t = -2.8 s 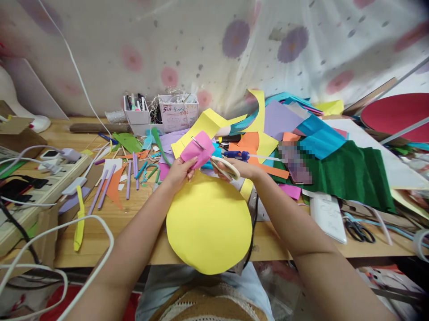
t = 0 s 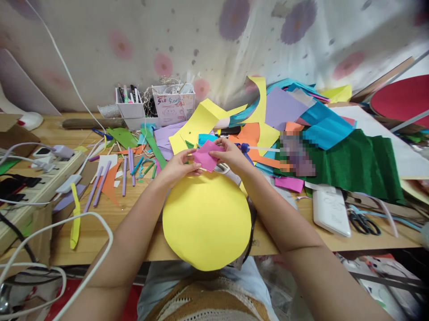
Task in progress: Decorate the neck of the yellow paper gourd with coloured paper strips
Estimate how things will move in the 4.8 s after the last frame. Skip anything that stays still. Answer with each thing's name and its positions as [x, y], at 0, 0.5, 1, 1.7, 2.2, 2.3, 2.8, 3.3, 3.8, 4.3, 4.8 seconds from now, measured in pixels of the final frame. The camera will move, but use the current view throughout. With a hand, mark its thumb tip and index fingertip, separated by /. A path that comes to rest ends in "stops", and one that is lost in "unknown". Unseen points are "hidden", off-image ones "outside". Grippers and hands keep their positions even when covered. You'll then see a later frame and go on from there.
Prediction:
pink paper piece: [207, 155] [199, 153] [198, 154] [193, 153] stops
blue hot glue gun: [243, 149] [243, 149] [243, 149] [237, 148] [217, 158] [217, 157] [214, 158] [211, 159] [211, 159] [214, 158] [218, 156]
left hand: [204, 166]/[201, 151] [199, 156]/[196, 154] [203, 162]/[203, 157] [192, 160]/[197, 157] [191, 162]/[196, 157] [191, 161]/[196, 156] [192, 161]/[197, 156] [191, 160]/[196, 156] stops
right hand: [208, 154]/[213, 146] [199, 159]/[207, 144] [203, 153]/[209, 138] [234, 153]/[238, 154] [214, 165]/[214, 161] [215, 165]/[215, 162] [213, 166]/[212, 163] [209, 167]/[208, 164] [209, 166]/[210, 164] [213, 166]/[214, 165] [215, 164]/[216, 162]

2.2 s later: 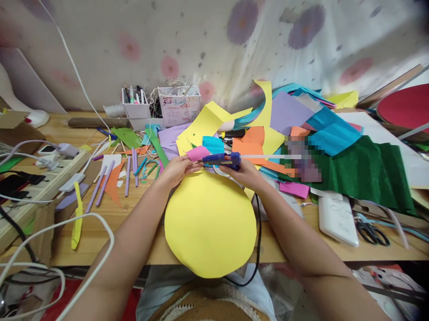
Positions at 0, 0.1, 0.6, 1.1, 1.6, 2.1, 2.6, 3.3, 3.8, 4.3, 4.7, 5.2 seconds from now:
blue hot glue gun: [225, 160] [224, 160] [221, 161] [218, 162] [218, 161] [221, 161] [224, 159] [230, 155] [233, 154] [240, 150] [240, 152] [242, 153]
right hand: [219, 168]/[219, 164] [220, 168]/[219, 165] [217, 169]/[217, 166] [215, 169]/[213, 166] [214, 168]/[215, 166] [218, 168]/[219, 167] [220, 166]/[221, 164] [225, 163]/[225, 162] [227, 162]/[228, 161] [234, 156]/[237, 159] [235, 159]/[244, 161] [218, 163]/[217, 162]

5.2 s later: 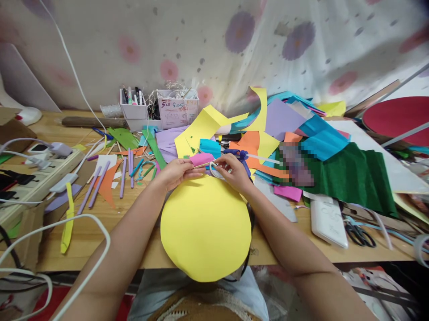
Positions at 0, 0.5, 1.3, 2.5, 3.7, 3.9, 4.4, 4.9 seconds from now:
right hand: [215, 166]/[214, 164] [215, 163]/[215, 166] [210, 169]/[213, 171] [213, 163]/[214, 167] [213, 162]/[220, 158] stops

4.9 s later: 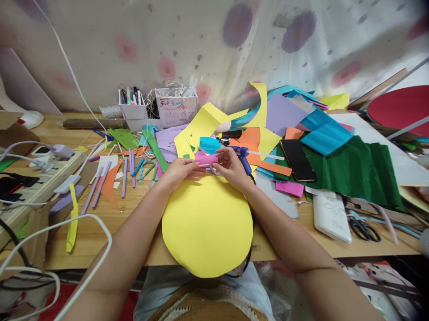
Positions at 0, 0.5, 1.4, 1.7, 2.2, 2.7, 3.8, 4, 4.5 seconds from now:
pink paper piece: [206, 160] [207, 158] [206, 159] [206, 158] [206, 159] [206, 160] [205, 154] [200, 152] [193, 156]
left hand: [204, 162]/[205, 164] [208, 164]/[205, 164] [211, 165]/[206, 166] [210, 167]/[206, 165] [210, 165]/[205, 164] [212, 168]/[207, 163] [206, 160]/[205, 160] [202, 156]/[202, 156] [195, 155]/[195, 156]
right hand: [211, 164]/[217, 154] [212, 164]/[217, 156] [209, 166]/[213, 159] [209, 167]/[213, 159] [209, 167]/[213, 159] [211, 166]/[214, 158] [205, 160]/[214, 155] [199, 157]/[209, 152] [235, 171]/[245, 175]

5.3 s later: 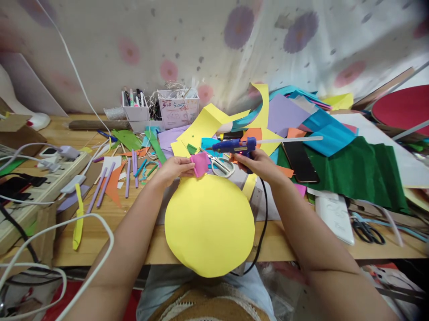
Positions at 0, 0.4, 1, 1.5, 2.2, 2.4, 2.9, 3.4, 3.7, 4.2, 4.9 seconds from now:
blue hot glue gun: [237, 146] [224, 155] [225, 155] [225, 157] [226, 160] [225, 160] [225, 163] [230, 155] [227, 157] [237, 147] [241, 156]
right hand: [234, 154]/[233, 160] [220, 161]/[224, 172] [220, 160]/[227, 172] [221, 161]/[228, 174] [222, 165]/[230, 176] [222, 166]/[230, 176] [223, 172]/[231, 178] [226, 161]/[231, 173] [223, 163]/[229, 173] [232, 153]/[236, 164] [236, 160]/[238, 161]

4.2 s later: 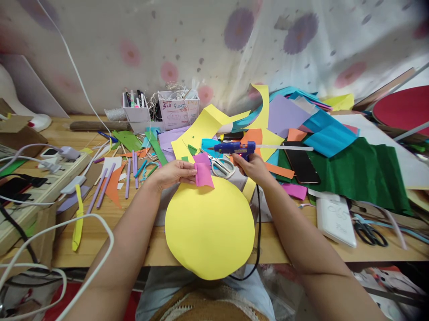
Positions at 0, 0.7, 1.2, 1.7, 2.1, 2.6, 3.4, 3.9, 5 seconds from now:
pink paper piece: [203, 170] [198, 161] [198, 161] [199, 164] [202, 170] [205, 169] [204, 171] [203, 170] [198, 160]
blue hot glue gun: [237, 148] [242, 157] stops
left hand: [200, 172]/[203, 172] [196, 161]/[197, 161] [197, 160]/[197, 161] [200, 161]/[199, 162] [205, 169]/[199, 168] [204, 170]/[203, 172] [205, 171]/[200, 170] [205, 169]/[200, 168] [198, 158]/[197, 159]
right hand: [232, 154]/[236, 164] [236, 161]/[239, 162] [240, 178]/[259, 181] [217, 168]/[222, 168] [198, 159]/[196, 157] [200, 158]/[203, 158] [200, 164]/[201, 164] [203, 160]/[202, 161] [218, 169]/[225, 173]

